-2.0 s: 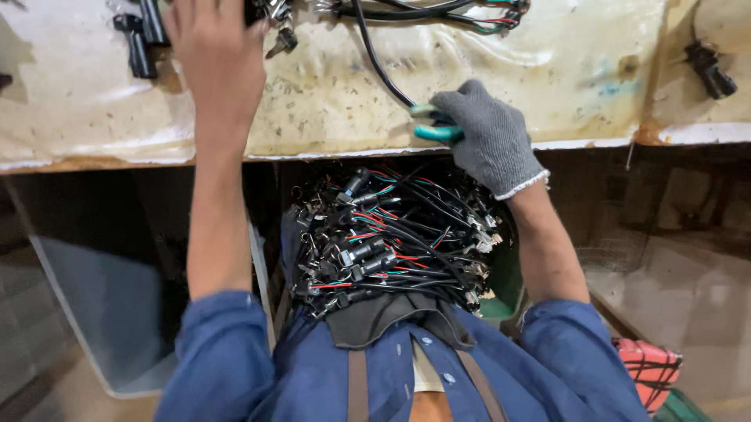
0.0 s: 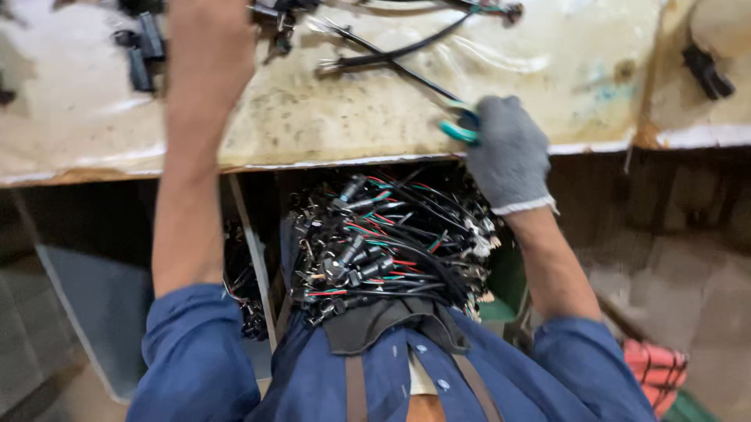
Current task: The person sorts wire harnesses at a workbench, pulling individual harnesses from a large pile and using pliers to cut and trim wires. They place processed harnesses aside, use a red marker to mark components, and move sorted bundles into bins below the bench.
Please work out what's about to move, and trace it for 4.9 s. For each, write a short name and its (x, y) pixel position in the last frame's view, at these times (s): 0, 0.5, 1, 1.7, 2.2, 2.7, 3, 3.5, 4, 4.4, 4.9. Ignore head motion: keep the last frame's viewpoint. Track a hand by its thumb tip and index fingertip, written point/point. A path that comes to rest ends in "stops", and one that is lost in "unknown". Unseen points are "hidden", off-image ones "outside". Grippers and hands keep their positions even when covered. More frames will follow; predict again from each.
teal-handled pliers: (460, 122) (477, 165) (423, 227) (430, 114) (448, 17) (416, 134) (425, 141) (430, 123) (443, 124) (488, 157) (573, 221)
black wire harness: (401, 69) (396, 103) (372, 135) (383, 148) hidden hidden hidden hidden hidden hidden hidden
black wire harness: (411, 49) hidden hidden (397, 58) (363, 32) (362, 84) (364, 80) (358, 73) (410, 69) (404, 76) (338, 144)
black ignition lock barrel: hidden (367, 188) (370, 209) (373, 245) hidden hidden hidden hidden hidden hidden hidden
black ignition lock barrel: hidden hidden hidden hidden hidden hidden (256, 80) (381, 208) (373, 202) (380, 196) (385, 221)
right hand: (470, 130)/(483, 114) (434, 168)/(442, 158) (401, 196)/(397, 189) (401, 96)/(403, 85) (443, 30)/(459, 25) (426, 132)/(431, 104) (430, 138)/(436, 122) (419, 132)/(427, 105) (445, 134)/(455, 115) (455, 153)/(457, 150) (431, 206)/(445, 190)

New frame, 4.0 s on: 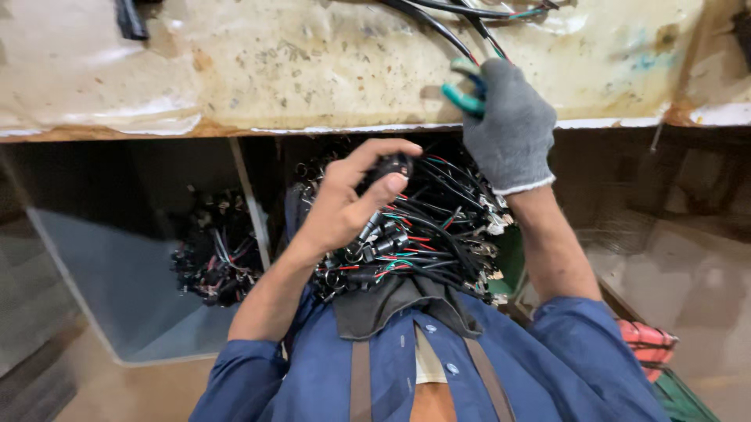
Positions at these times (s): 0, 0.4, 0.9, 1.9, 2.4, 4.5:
teal-handled pliers: (466, 88) (517, 125) (610, 198) (491, 67) (447, 211) (450, 122)
black wire harness: (432, 23) (428, 30) (352, 105) hidden hidden hidden
black wire harness: hidden hidden hidden outside (413, 70) hidden
black ignition lock barrel: (390, 171) (397, 164) (401, 191) hidden hidden hidden
left hand: (401, 180)/(411, 152) (403, 167)/(416, 152) (407, 192)/(414, 169) unknown
right hand: (466, 100)/(480, 77) (481, 119)/(483, 117) (453, 177)/(470, 160) (488, 75)/(501, 51) (423, 190)/(425, 178) (466, 108)/(473, 95)

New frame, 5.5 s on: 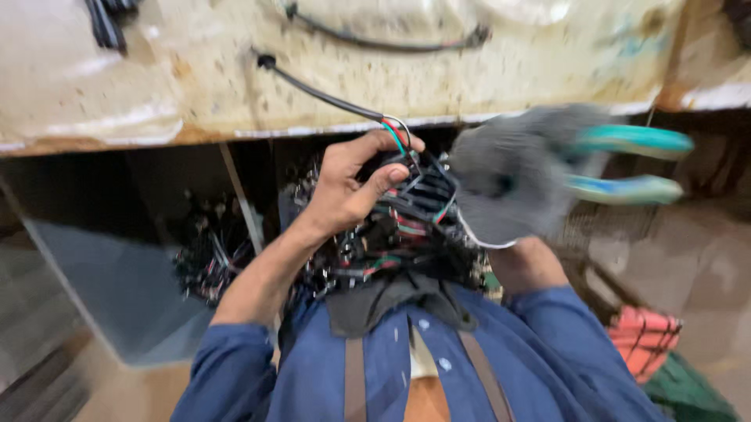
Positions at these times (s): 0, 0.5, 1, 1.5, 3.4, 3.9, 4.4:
teal-handled pliers: (604, 164) (460, 54) (470, 103) (485, 85) outside (476, 81) (473, 94)
black wire harness: (381, 46) (370, 38) (458, 14) (477, 24) (440, 277) hidden hidden
black wire harness: hidden hidden hidden hidden hidden (410, 18) (431, 39)
left hand: (403, 172)/(410, 147) (356, 233)/(385, 191) outside (409, 164)/(417, 138) (371, 296)/(361, 268) unknown
right hand: (451, 144)/(455, 132) (486, 56)/(468, 30) (467, 85)/(490, 79) (491, 89)/(508, 85) (521, 19)/(524, 22) (463, 90)/(484, 72) (463, 91)/(487, 75)

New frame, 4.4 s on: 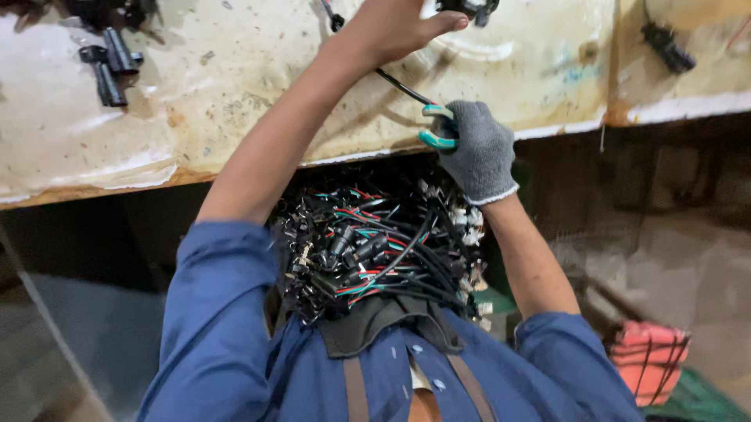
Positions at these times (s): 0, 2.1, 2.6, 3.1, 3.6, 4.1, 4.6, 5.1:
bundle of wired ignition switches: (378, 252) (378, 252) (374, 255) (374, 251) (374, 253) (375, 241) (375, 246) (392, 232)
black wire harness: (397, 83) (418, 220) hidden hidden hidden hidden hidden hidden
black ignition lock barrel: (465, 8) (349, 207) hidden hidden hidden hidden hidden hidden
left hand: (453, 33)/(444, 11) (360, 236)/(368, 201) (415, 321)/(413, 250) (392, 278)/(417, 217) (397, 288)/(431, 220) (401, 277)/(427, 209) (392, 280)/(425, 210) (420, 245)/(425, 187)

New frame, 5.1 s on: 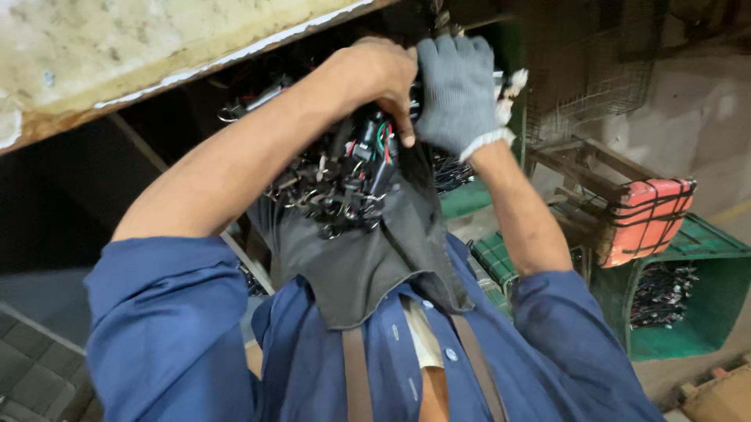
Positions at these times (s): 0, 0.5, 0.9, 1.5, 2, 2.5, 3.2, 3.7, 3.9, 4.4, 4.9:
bundle of wired ignition switches: (370, 135) (382, 132) (398, 104) (236, 154) (190, 247) (187, 232) stops
left hand: (404, 143)/(397, 68) (403, 142)/(416, 67) (398, 129)/(415, 37) (213, 227)/(115, 143) (191, 224)/(127, 237) (174, 154)/(138, 140) (306, 46)/(277, 12) (177, 124)/(195, 87) (166, 173)/(146, 144) (183, 220)/(183, 239) (212, 131)/(196, 111)
right hand: (407, 126)/(422, 52) (413, 178)/(420, 164) (419, 108)/(423, 85) (281, 212)/(250, 207) (233, 252)/(199, 239) (282, 15)/outside outside (199, 162)/(179, 149) (183, 193)/(145, 164) (405, 83)/(419, 43) (468, 34)/(482, 36)

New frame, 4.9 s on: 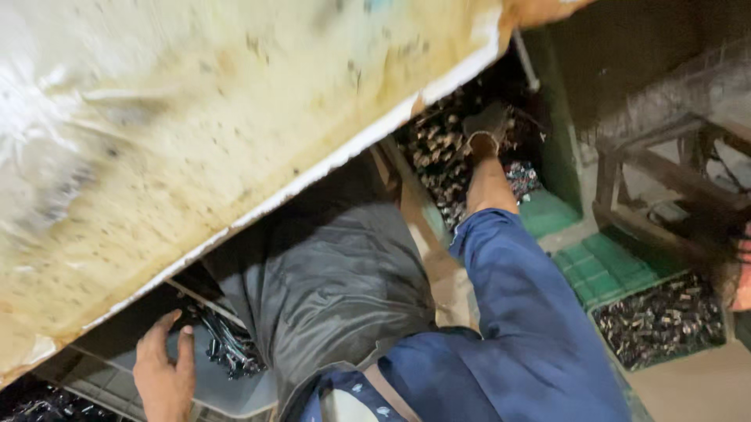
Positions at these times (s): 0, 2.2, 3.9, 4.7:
bundle of wire harnesses with white connectors: (458, 141) outside outside outside
left hand: (190, 321)/(178, 303) outside outside (0, 52)/outside
right hand: (466, 99)/(489, 90) outside unknown

